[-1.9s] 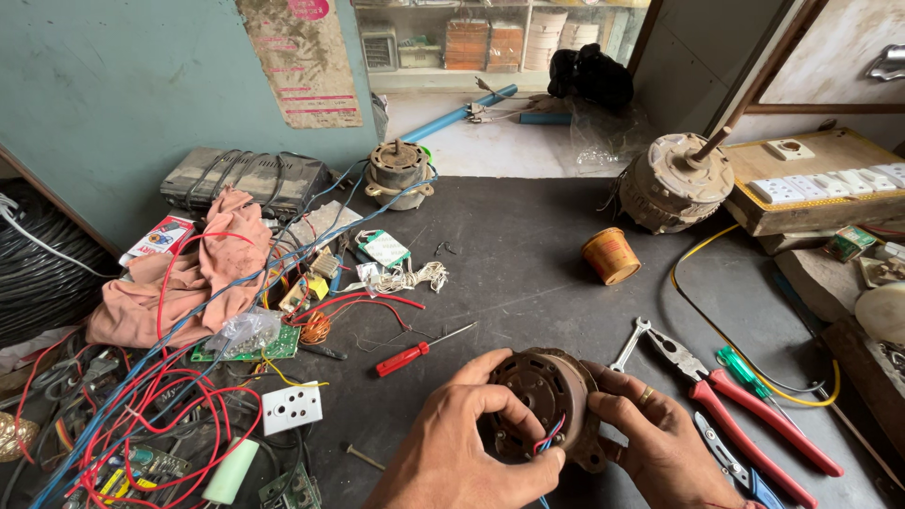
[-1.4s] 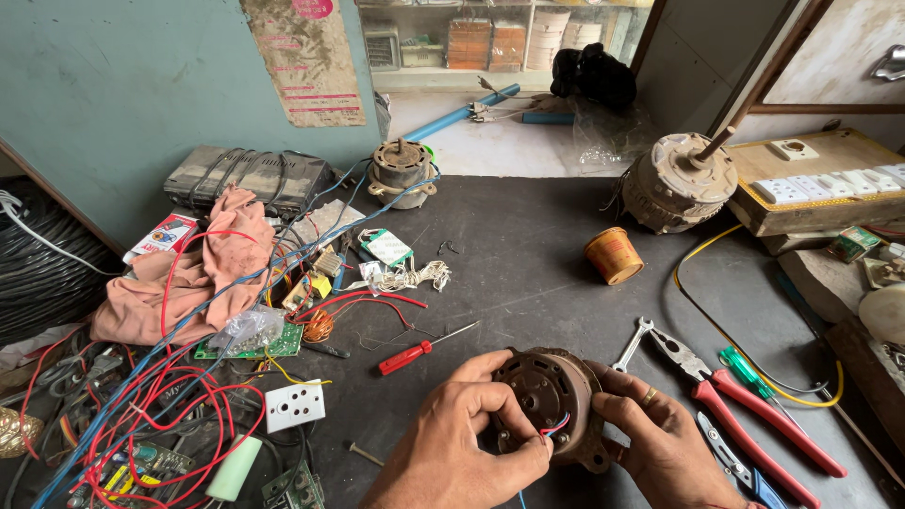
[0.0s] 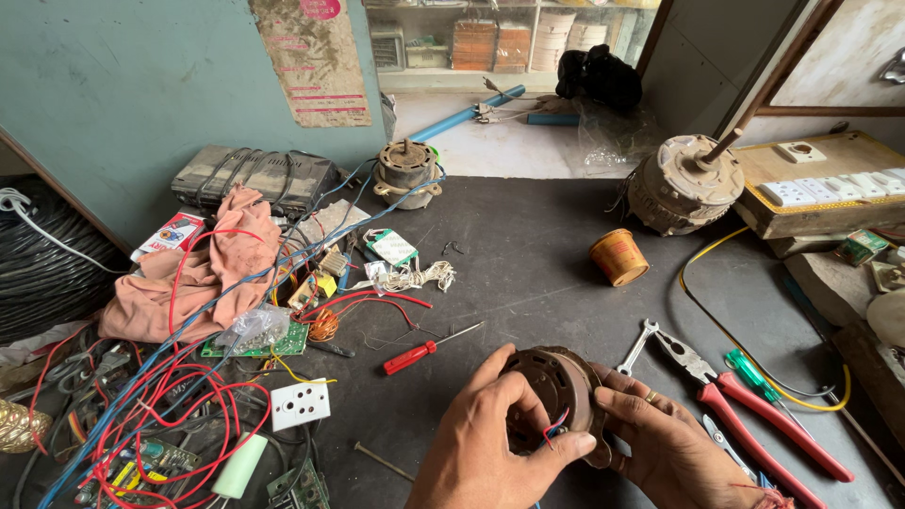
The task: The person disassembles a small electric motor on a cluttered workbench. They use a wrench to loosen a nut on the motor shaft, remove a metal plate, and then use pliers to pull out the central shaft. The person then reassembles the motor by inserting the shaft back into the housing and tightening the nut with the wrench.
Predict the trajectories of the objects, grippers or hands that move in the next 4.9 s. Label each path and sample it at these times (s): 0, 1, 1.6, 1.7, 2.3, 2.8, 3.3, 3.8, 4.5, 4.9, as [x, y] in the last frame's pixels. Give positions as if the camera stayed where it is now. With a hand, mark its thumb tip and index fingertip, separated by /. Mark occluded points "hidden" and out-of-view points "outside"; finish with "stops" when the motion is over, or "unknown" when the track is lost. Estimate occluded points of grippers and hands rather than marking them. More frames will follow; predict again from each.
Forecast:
small rusty brown electric motor: [556, 402] [562, 412] [564, 408] [568, 408] [571, 405] [569, 400] [572, 398] [580, 400] [584, 391] [586, 391]
left hand: [587, 445]/[530, 428] [561, 460]/[538, 460] [562, 464]/[539, 461] [563, 461]/[540, 458] [569, 457]/[547, 449] [570, 450]/[544, 444] [592, 416]/[552, 429] [602, 422]/[575, 453] [606, 425]/[578, 447] [608, 424]/[582, 446]
right hand: [612, 390]/[587, 377] [617, 382]/[598, 385] [623, 373]/[606, 377] [627, 374]/[610, 371] [632, 372]/[608, 367] [624, 373]/[605, 355] [627, 369]/[608, 355] [638, 377]/[614, 374] [649, 365]/[630, 356] [644, 369]/[625, 355]

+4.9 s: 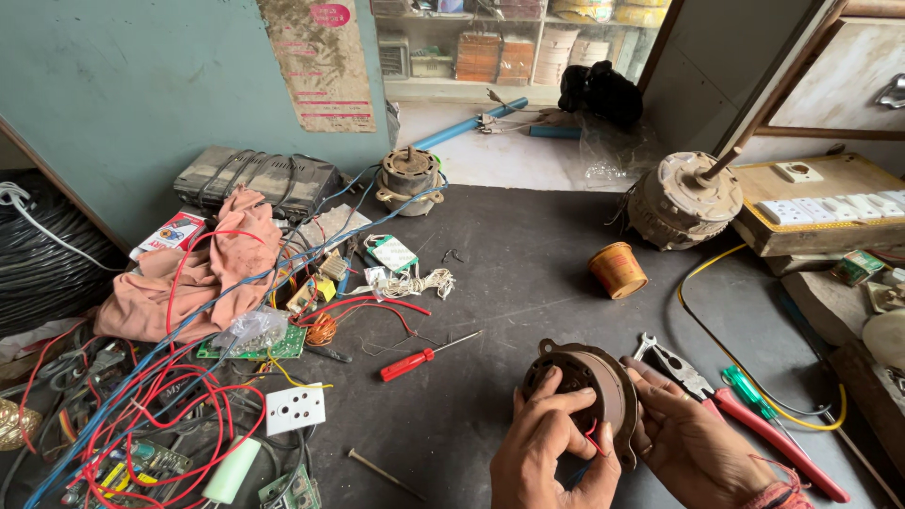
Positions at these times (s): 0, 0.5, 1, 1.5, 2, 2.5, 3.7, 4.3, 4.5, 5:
small rusty brown electric motor: [584, 402] [584, 397] [590, 403] [590, 407] [592, 406] [594, 409] [595, 407] [593, 409] [595, 409] [596, 417]
left hand: [606, 435]/[579, 457] [608, 433]/[582, 454] [611, 441]/[585, 459] [629, 432]/[589, 411] [622, 425]/[573, 356] [627, 439]/[590, 370] [621, 441]/[585, 370] [622, 444]/[586, 372] [643, 443]/[583, 372] [644, 450]/[580, 385]
right hand: [642, 382]/[623, 367] [645, 375]/[627, 371] [656, 373]/[636, 384] [645, 365]/[631, 382] [648, 374]/[635, 383] [660, 385]/[645, 395] [661, 393]/[655, 402] [660, 398]/[636, 403] [666, 405]/[643, 401] [654, 407]/[637, 408]

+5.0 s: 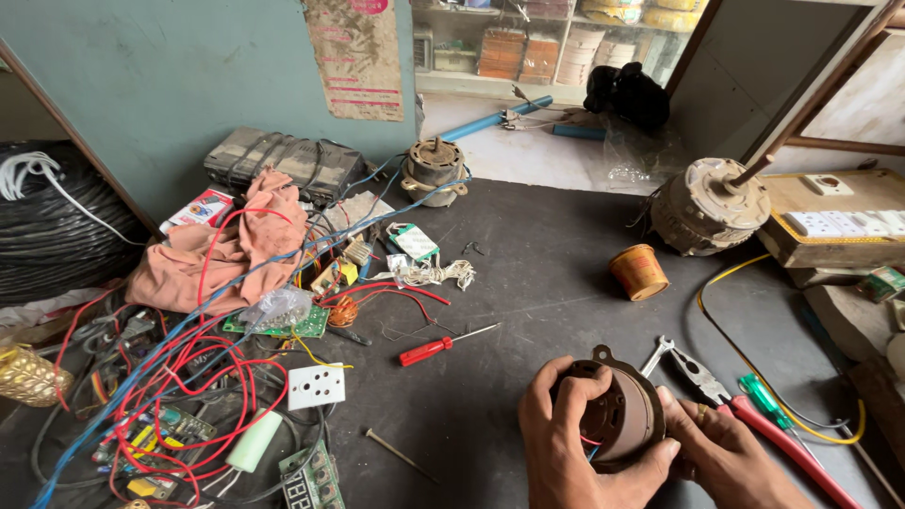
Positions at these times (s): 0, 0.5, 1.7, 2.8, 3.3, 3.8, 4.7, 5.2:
small rusty brown electric motor: [609, 413] [607, 411] [607, 414] [597, 396] [595, 398] [598, 399] [600, 398] [592, 398]
left hand: [663, 448]/[601, 379] [657, 446]/[599, 374] [650, 461]/[591, 350] [626, 442]/[606, 350] [624, 445]/[609, 353] [626, 447]/[610, 346] [629, 454]/[613, 347] [620, 457]/[598, 347]
right hand: [667, 408]/[648, 408] [655, 414]/[640, 405] [661, 405]/[636, 420] [638, 393]/[623, 409] [637, 393]/[617, 399] [645, 409]/[627, 410] [654, 411]/[633, 420] [642, 407]/[624, 420]

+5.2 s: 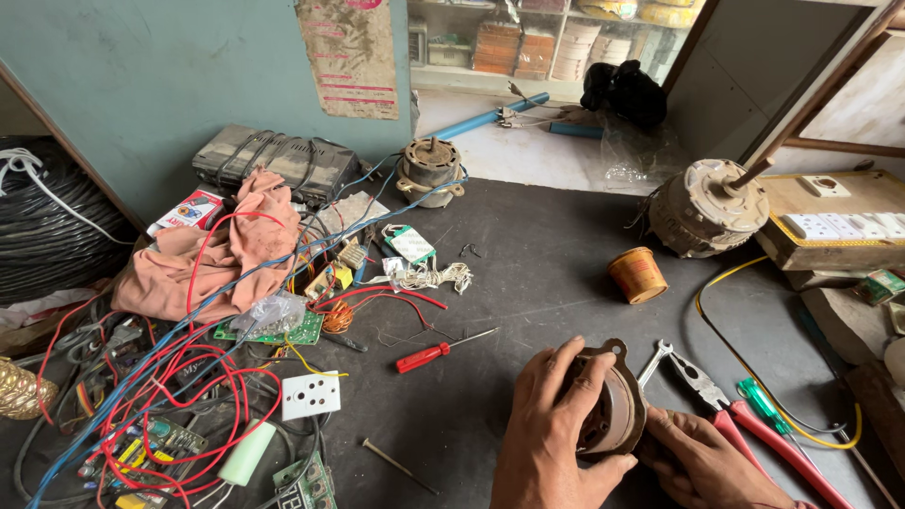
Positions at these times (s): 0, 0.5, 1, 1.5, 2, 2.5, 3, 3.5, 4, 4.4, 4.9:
small rusty brown electric motor: [597, 404] [601, 404] [602, 406] [594, 396] [588, 400] [581, 406] [578, 407] [550, 396] [560, 407] [562, 413] [566, 416]
left hand: [627, 468]/[604, 355] [628, 465]/[612, 354] [629, 473]/[608, 355] [622, 444]/[581, 340] [628, 455]/[572, 342] [605, 470]/[552, 334] [592, 493]/[522, 333] [584, 360]/[537, 343] [591, 363]/[560, 364] [554, 339]/[546, 326] [593, 474]/[573, 357]
right hand: [647, 412]/[628, 426] [654, 417]/[640, 425] [658, 429]/[653, 445] [657, 422]/[645, 420] [638, 425]/[634, 414] [599, 443]/[630, 415] [578, 458]/[638, 389] [563, 468]/[605, 361] [555, 470]/[600, 355] [574, 440]/[594, 383] [633, 392]/[610, 394]

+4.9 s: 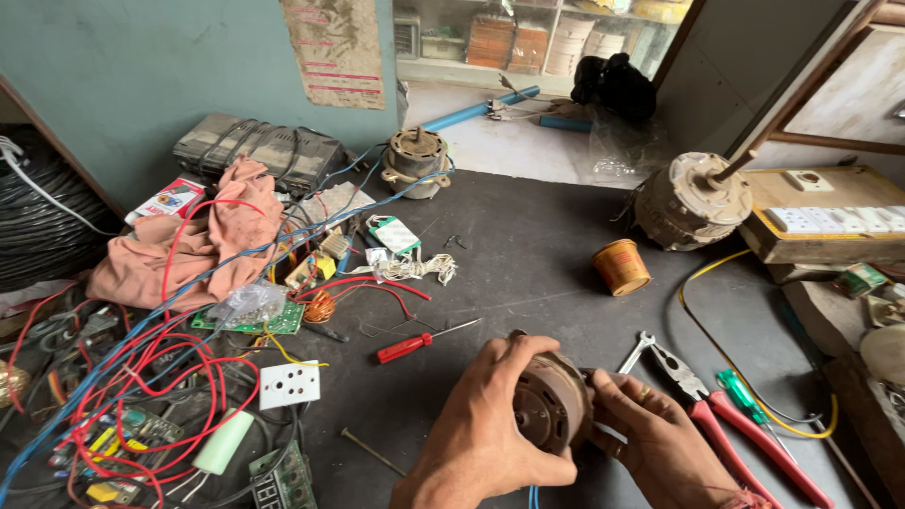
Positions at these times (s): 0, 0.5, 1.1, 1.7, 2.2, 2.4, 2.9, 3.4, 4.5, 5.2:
small rusty brown electric motor: [544, 403] [551, 413] [557, 415] [564, 421] [558, 420] [555, 419] [540, 400] [535, 388] [532, 363] [531, 357]
red-handled pliers: [721, 417] [721, 417] [721, 417] [721, 417] [721, 417] [721, 417] [706, 412] [719, 426] [668, 432] [707, 416]
left hand: [567, 459]/[550, 345] [557, 474]/[564, 353] [546, 486]/[570, 359] [546, 491]/[581, 372] [545, 482]/[575, 367] [540, 482]/[571, 362] [528, 451]/[552, 340] [523, 442]/[520, 313] [561, 423]/[504, 308] [560, 420]/[498, 312]
right hand: [611, 380]/[589, 383] [598, 380]/[586, 405] [609, 392]/[597, 408] [615, 411]/[585, 409] [608, 397]/[602, 425] [609, 394]/[628, 441] [662, 469]/[708, 388] [710, 456]/[742, 412] [654, 466]/[649, 426] [685, 450]/[672, 415]

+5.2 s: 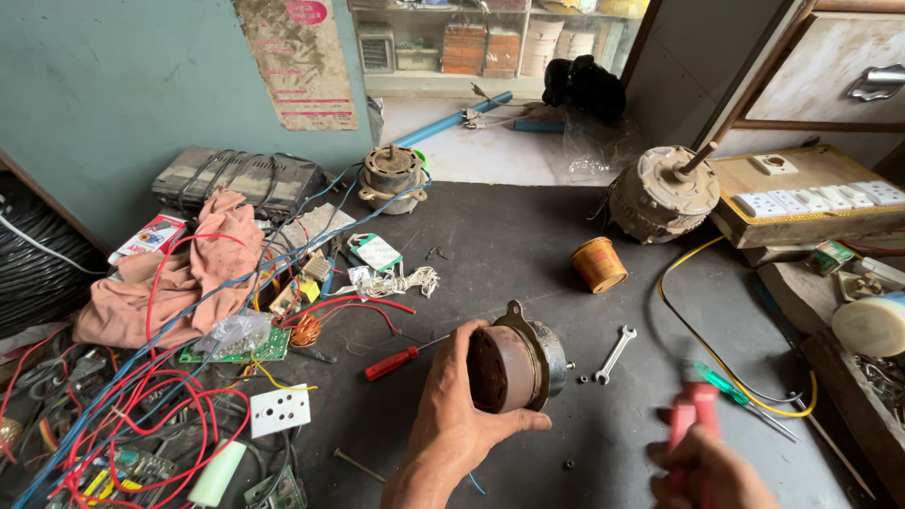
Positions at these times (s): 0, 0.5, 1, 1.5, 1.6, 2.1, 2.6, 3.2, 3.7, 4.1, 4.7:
small rusty brown electric motor: [515, 365] [514, 366] [506, 367] [513, 364] [509, 362] [513, 361] [512, 360] [517, 363] [503, 368] [487, 367] [488, 369]
red-handled pliers: [694, 407] [615, 425] [619, 420] [645, 399] [687, 390] [687, 401] [616, 424] [662, 404] [663, 437] [618, 487] [605, 479]
left hand: [547, 424]/[479, 323] [543, 421]/[474, 320] [541, 423]/[473, 318] [549, 420]/[477, 317] [546, 419]/[475, 317] [549, 418]/[478, 318] [548, 418]/[479, 323] [558, 412]/[469, 305] [521, 411]/[471, 298] [492, 406]/[467, 305] [485, 406]/[477, 312]
right hand: [676, 443]/[662, 409] [663, 464]/[643, 426] [651, 466]/[629, 426] [668, 469]/[640, 418] [690, 450]/[666, 402] [667, 453]/[650, 407] [660, 486]/[635, 439] [659, 453]/[689, 387] [672, 446]/[664, 438] outside [609, 494]/[597, 495]

